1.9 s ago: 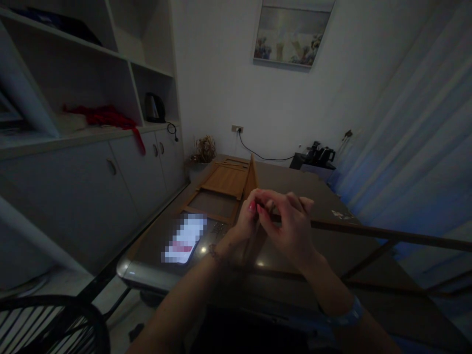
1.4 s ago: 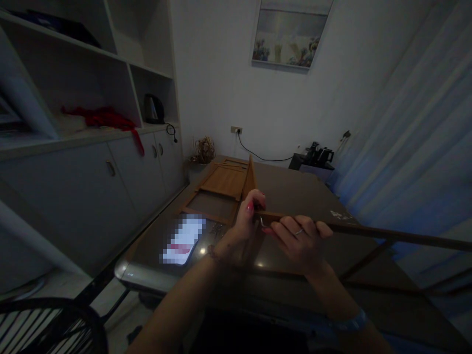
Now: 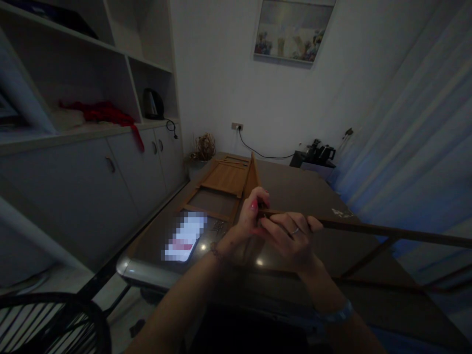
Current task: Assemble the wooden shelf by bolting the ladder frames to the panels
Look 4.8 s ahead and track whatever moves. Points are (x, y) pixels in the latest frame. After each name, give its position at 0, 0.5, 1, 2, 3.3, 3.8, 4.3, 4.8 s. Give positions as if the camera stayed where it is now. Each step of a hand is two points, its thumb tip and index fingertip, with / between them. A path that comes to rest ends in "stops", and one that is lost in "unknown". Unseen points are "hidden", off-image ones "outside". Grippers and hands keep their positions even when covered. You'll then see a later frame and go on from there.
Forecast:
right hand: (260, 226)/(262, 225) (277, 235)/(259, 225) (276, 231)/(260, 225) (261, 226)/(261, 232) (258, 223)/(246, 209) (273, 225)/(275, 217) (266, 225)/(272, 233) (260, 224)/(265, 228)

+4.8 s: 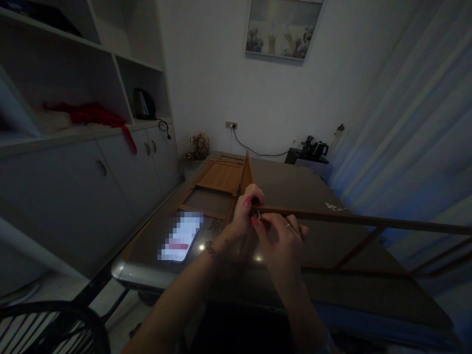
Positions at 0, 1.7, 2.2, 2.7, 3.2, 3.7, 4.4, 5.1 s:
left hand: (246, 199)/(258, 207) (258, 198)/(257, 207) (242, 201)/(256, 210) stops
right hand: (254, 220)/(260, 223) (253, 214)/(247, 205) (265, 219)/(267, 218) (259, 217)/(256, 229) (271, 233)/(254, 223) (261, 227)/(258, 228) (254, 216)/(240, 205) (258, 216)/(270, 228)

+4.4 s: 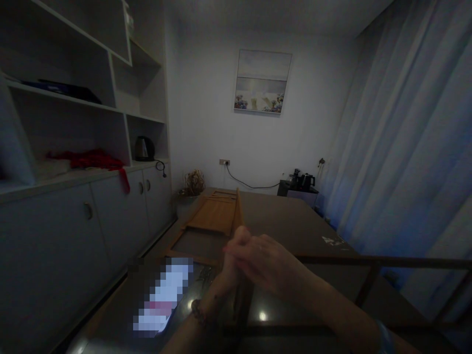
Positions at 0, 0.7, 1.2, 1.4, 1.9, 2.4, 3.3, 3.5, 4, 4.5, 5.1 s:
small silver hex key: hidden hidden (243, 258) (238, 261) (245, 256) (253, 256) (254, 267) (254, 269) (250, 263) stops
right hand: (242, 264)/(228, 251) (247, 263)/(261, 277) (246, 257)/(245, 291) (250, 257)/(245, 294) (252, 259)/(240, 259) (253, 267)/(242, 273) (277, 294)/(262, 290) (265, 297)/(255, 286) (258, 286)/(247, 272) (253, 285)/(244, 270) (251, 279)/(246, 269)

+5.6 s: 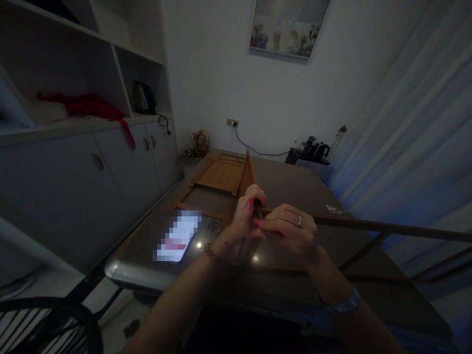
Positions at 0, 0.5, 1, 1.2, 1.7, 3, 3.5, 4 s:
left hand: (249, 202)/(261, 210) (248, 201)/(261, 209) (250, 202)/(262, 210) (251, 201)/(263, 210) (248, 201)/(262, 210) (249, 200)/(263, 210) (249, 201)/(264, 209) (253, 199)/(259, 201)
right hand: (259, 229)/(260, 229) (258, 228)/(267, 233) (256, 226)/(272, 233) (255, 221)/(270, 226) (258, 249)/(255, 231) (267, 244)/(261, 241) (266, 236)/(270, 246) (266, 236)/(272, 218)

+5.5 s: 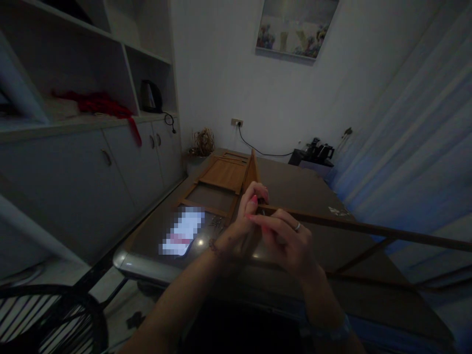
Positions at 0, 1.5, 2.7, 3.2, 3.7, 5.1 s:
right hand: (263, 231)/(251, 220) (256, 240)/(253, 235) (269, 239)/(263, 229) (268, 235)/(259, 224) (266, 234)/(260, 222) (268, 230)/(252, 219)

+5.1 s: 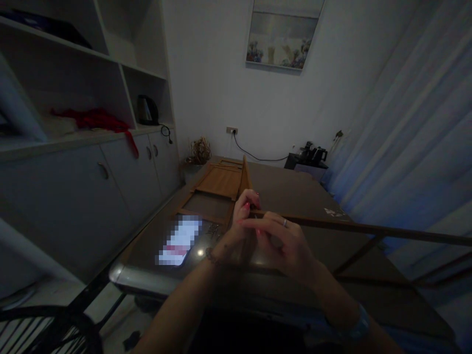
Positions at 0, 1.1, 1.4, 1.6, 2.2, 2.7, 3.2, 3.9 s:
right hand: (259, 234)/(242, 223) (257, 234)/(243, 253) (253, 239)/(252, 234) (253, 242)/(264, 229) (262, 229)/(267, 226) (265, 241)/(260, 240) (259, 239)/(247, 225) (250, 241)/(253, 235)

